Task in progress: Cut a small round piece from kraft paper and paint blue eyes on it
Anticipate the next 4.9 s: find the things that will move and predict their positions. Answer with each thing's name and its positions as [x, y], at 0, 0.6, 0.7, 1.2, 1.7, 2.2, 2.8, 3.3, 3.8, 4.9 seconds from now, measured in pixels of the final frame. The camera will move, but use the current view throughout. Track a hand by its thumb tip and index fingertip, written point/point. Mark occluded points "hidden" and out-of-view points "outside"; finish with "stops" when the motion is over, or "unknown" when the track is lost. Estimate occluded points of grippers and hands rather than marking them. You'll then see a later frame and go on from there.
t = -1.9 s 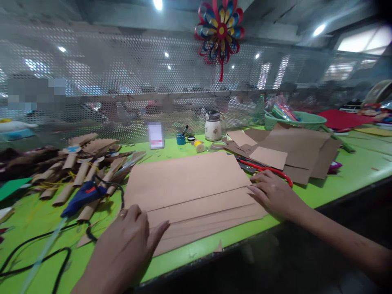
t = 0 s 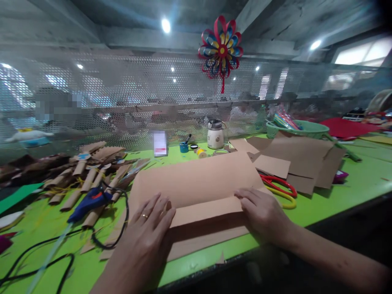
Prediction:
large kraft paper sheet: [195, 188] [190, 184] [188, 189] [193, 192] [197, 176] [195, 174] [197, 180] [194, 190] [192, 192] [188, 152]
left hand: [163, 228]/[176, 212] [152, 225]/[170, 208] [154, 225]/[170, 211] [157, 223]/[171, 212] [142, 212]/[162, 198] [139, 213]/[159, 199] [153, 213]/[166, 200] [153, 221]/[170, 213] [151, 224]/[170, 214] [193, 202]/[196, 192]
right hand: [248, 201]/[238, 206] [243, 199]/[232, 197] [244, 200]/[233, 198] [257, 202]/[242, 198] [272, 202]/[258, 188] [272, 204]/[256, 189] [259, 202]/[244, 193] [251, 204]/[240, 200] [249, 207]/[241, 204] [236, 181]/[228, 181]

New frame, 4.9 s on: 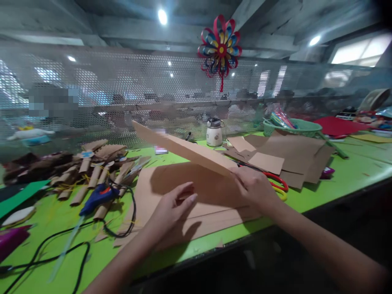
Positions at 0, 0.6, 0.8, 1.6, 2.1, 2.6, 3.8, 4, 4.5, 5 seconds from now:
large kraft paper sheet: [190, 151] [189, 178] [186, 178] [184, 183] [187, 181] [191, 184] stops
black and red utility knife: hidden hidden hidden [250, 148] [275, 190] [288, 217] [304, 239] [298, 235] [298, 241] [295, 245]
left hand: [195, 196]/[197, 187] [203, 194]/[200, 189] [206, 197]/[201, 194] [202, 197]/[198, 204] [210, 205]/[204, 205] [210, 205]/[204, 204] [224, 214]/[235, 215] stops
right hand: [234, 177]/[226, 177] [232, 169]/[232, 170] [252, 164]/[250, 162] [241, 152]/[240, 149] [267, 198]/[259, 190] [293, 222]/[277, 213] [323, 252]/[299, 233] [314, 249]/[295, 233] [313, 255]/[295, 239] [307, 256]/[291, 241]

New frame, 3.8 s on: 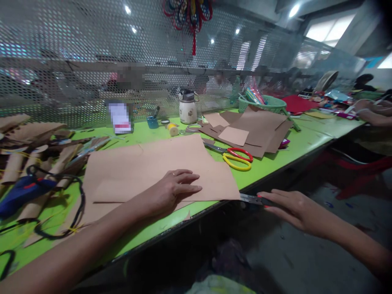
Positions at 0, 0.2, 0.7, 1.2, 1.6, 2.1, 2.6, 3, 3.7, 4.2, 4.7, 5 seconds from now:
black and red utility knife: [258, 200] [254, 198] [254, 202] [251, 206] [249, 205] [250, 210] [246, 215] [281, 208] [251, 198] [251, 197] [243, 199] [242, 202]
left hand: [192, 191]/[203, 190] [192, 190]/[203, 189] [192, 191]/[203, 191] [193, 192]/[204, 192] [194, 193]/[204, 192] [195, 194]/[204, 193] [195, 193]/[204, 191] [194, 193]/[198, 184] [201, 181]/[197, 178] [190, 193]/[199, 188] stops
right hand: [270, 207]/[256, 196] [265, 206]/[252, 197] [263, 211]/[252, 201] [259, 213]/[249, 203] [250, 213]/[246, 206] [253, 217]/[247, 210] [261, 226]/[254, 218] [286, 217]/[278, 207] [253, 204]/[251, 201] [252, 204]/[249, 199] [240, 204]/[237, 200] [244, 210]/[240, 204]

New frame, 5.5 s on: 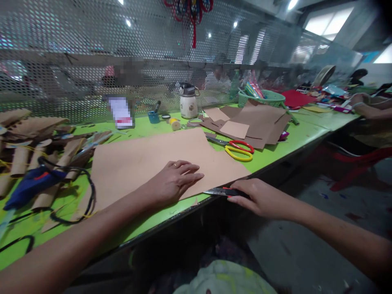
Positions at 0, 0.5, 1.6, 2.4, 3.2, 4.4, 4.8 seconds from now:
large kraft paper sheet: [162, 163] [162, 164] [170, 165] [171, 167] [168, 168] [171, 173] [171, 174]
black and red utility knife: [228, 193] [219, 196] [231, 195] [228, 202] [203, 208] [207, 212] [193, 219]
left hand: [194, 183]/[203, 177] [196, 183]/[204, 175] [181, 198]/[192, 195] [180, 198]/[192, 195] [180, 198]/[191, 195] [158, 208]/[169, 202] [159, 208]/[171, 202]
right hand: [229, 200]/[231, 199] [223, 204]/[227, 202] [231, 201]/[231, 198] [231, 208]/[231, 205] [206, 217]/[210, 214] [208, 221]/[208, 213] [195, 230]/[195, 225]

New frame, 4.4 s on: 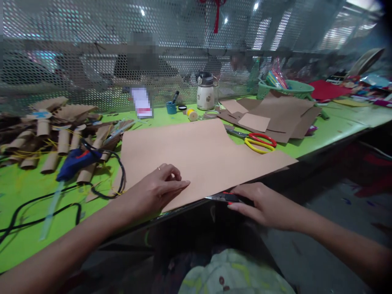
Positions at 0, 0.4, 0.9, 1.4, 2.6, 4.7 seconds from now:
large kraft paper sheet: [193, 159] [193, 160] [193, 162] [197, 165] [199, 169] [190, 164]
folded kraft paper strip: hidden hidden hidden hidden [250, 178] [227, 172]
black and red utility knife: [228, 198] [211, 207] [214, 211] [209, 214] [224, 221] [232, 117]
left hand: [181, 190]/[191, 186] [182, 190]/[192, 186] [173, 195]/[182, 192] [167, 198]/[172, 196] [184, 210]/[193, 201] [199, 209]/[197, 187]
right hand: [231, 206]/[228, 201] [218, 213]/[216, 210] [219, 212]/[221, 211] [215, 215]/[215, 212] [228, 221]/[227, 216] [233, 118]/[232, 114]

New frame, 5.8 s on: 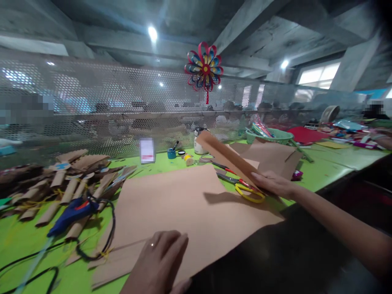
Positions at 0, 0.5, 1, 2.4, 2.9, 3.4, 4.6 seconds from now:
large kraft paper sheet: [187, 216] [183, 209] [173, 204] [173, 215] [204, 157] [242, 153] [245, 162]
folded kraft paper strip: [236, 164] [235, 154] hidden [225, 162] [225, 162] [225, 162] [196, 183]
left hand: [183, 275]/[188, 237] [155, 258]/[179, 233] [135, 252]/[157, 228] [171, 211]/[169, 206] unknown
right hand: [251, 176]/[252, 192] [237, 165]/[237, 164] unknown

